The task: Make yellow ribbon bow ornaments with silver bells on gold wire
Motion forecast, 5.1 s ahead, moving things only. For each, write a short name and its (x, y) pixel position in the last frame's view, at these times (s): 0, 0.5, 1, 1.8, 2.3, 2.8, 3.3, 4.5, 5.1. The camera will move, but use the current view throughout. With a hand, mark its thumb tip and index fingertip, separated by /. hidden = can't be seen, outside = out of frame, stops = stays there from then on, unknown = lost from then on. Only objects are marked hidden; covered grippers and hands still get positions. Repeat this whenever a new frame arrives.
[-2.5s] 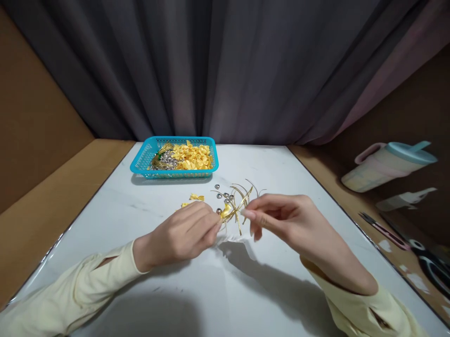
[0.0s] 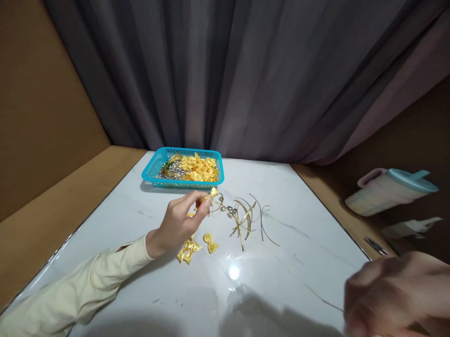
yellow ribbon bow with silver bell and gold wire loop: (213, 196) (203, 186) (229, 222) (234, 236) (234, 243) (234, 239) (233, 225) (230, 226) (232, 230)
sewing needle with thin thread: hidden hidden (297, 234) (241, 236) (249, 234) (259, 233) (271, 231) (240, 234) (238, 233)
left hand: (209, 201)/(209, 206) (202, 187)/(202, 194) (221, 223)/(219, 236) (227, 236)/(225, 248) (228, 243)/(226, 254) (229, 242)/(225, 253) (227, 225)/(223, 239) (225, 221)/(221, 238) (228, 226)/(221, 241)

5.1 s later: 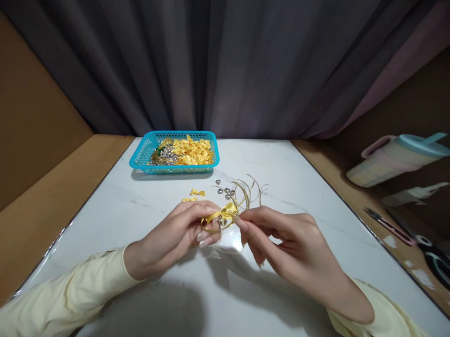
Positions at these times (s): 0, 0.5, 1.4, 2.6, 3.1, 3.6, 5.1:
yellow ribbon bow with silver bell and gold wire loop: (224, 214) (226, 220) (227, 226) (225, 232) (223, 236) (226, 237) (237, 229)
sewing needle with thin thread: (232, 217) (233, 223) (231, 227) (228, 228) hidden hidden hidden
left hand: (220, 209)/(212, 228) (221, 214)/(216, 231) (228, 225)/(221, 242) (223, 233)/(219, 246) (215, 236)/(209, 246) (220, 236)/(215, 248) (232, 225)/(228, 248)
right hand: (241, 224)/(235, 234) (244, 227)/(236, 238) (235, 228)/(238, 250) (237, 220)/(243, 235) unknown

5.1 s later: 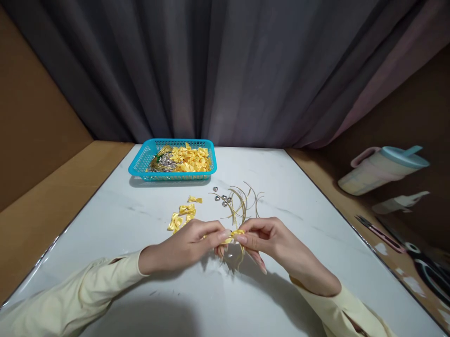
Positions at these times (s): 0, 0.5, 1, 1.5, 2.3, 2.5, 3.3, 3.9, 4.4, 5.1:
yellow ribbon bow with silver bell and gold wire loop: (233, 236) (232, 247) (228, 241) (228, 243) (227, 223) (228, 224) (228, 223) (228, 224) (229, 225) (230, 226)
left hand: (228, 232)/(224, 255) (230, 247)/(229, 266) (227, 238)/(227, 257) (226, 238)/(226, 253) (223, 226)/(226, 240) (223, 225)/(227, 241) (223, 224)/(227, 240) (222, 225)/(226, 239) (222, 227)/(223, 243) (223, 224)/(223, 243)
right hand: (235, 239)/(239, 248) (232, 251)/(238, 258) (240, 240)/(233, 246) (241, 236)/(231, 241) (233, 238)/(233, 251) (234, 239)/(232, 252) (234, 238)/(231, 251) (234, 238)/(232, 251) (236, 239)/(234, 250) (235, 243)/(232, 251)

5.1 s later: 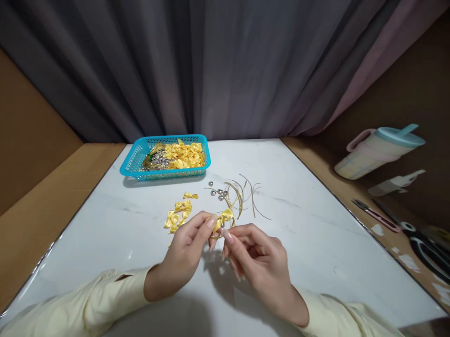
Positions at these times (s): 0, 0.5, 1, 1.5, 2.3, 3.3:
yellow ribbon bow with silver bell and gold wire loop: (222, 220) (224, 219) (225, 219) (226, 219) (225, 220) (217, 240)
left hand: (214, 219)/(215, 237) (219, 216)/(217, 235) (220, 218)/(220, 237) (220, 216)/(214, 236) (220, 218)/(214, 239) (218, 234)/(209, 250)
right hand: (227, 236)/(224, 245) (229, 232)/(226, 242) (230, 234)/(226, 240) (232, 233)/(227, 236) (232, 234)/(229, 230) (220, 226)/(230, 242)

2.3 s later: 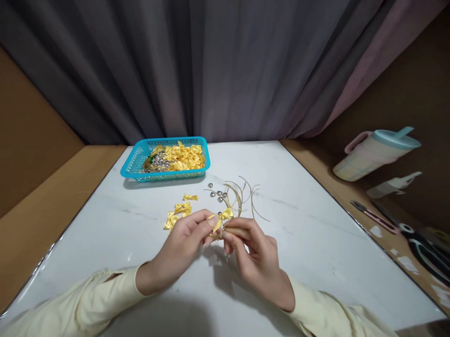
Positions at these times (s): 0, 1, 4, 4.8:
yellow ribbon bow with silver bell and gold wire loop: (222, 220) (215, 240) (216, 234) (212, 229)
left hand: (218, 218)/(211, 239) (215, 234)/(207, 249) (216, 228)/(204, 245) (210, 224)/(197, 240)
right hand: (229, 234)/(226, 230) (217, 226)/(227, 242) unknown

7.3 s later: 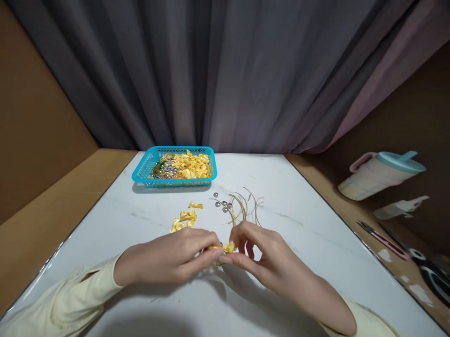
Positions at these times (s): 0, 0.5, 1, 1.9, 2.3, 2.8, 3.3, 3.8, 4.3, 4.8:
yellow ribbon bow with silver bell and gold wire loop: (225, 249) (224, 272) (225, 257) (229, 256) (230, 258) (229, 261) (220, 243) (225, 238) (229, 237) (230, 238)
sewing needle with thin thread: hidden hidden hidden hidden hidden (241, 235) (318, 195) (291, 234) (226, 248) (228, 248)
left hand: (220, 251)/(212, 265) (220, 261)/(214, 274) (223, 258)/(217, 268) (225, 255)/(223, 270) (226, 255)/(220, 273) (226, 254)/(216, 275) (220, 237)/(211, 255) (222, 235)/(219, 254) (227, 238)/(227, 257) (226, 243)/(226, 262)
right hand: (225, 253)/(234, 251) (223, 278)/(231, 291) (226, 272)/(232, 280) (229, 262)/(233, 269) (236, 271)/(224, 254) (245, 221)/(234, 225) (329, 190)/(326, 177) (292, 233)/(289, 236) (228, 255)/(222, 257) (230, 255)/(221, 260)

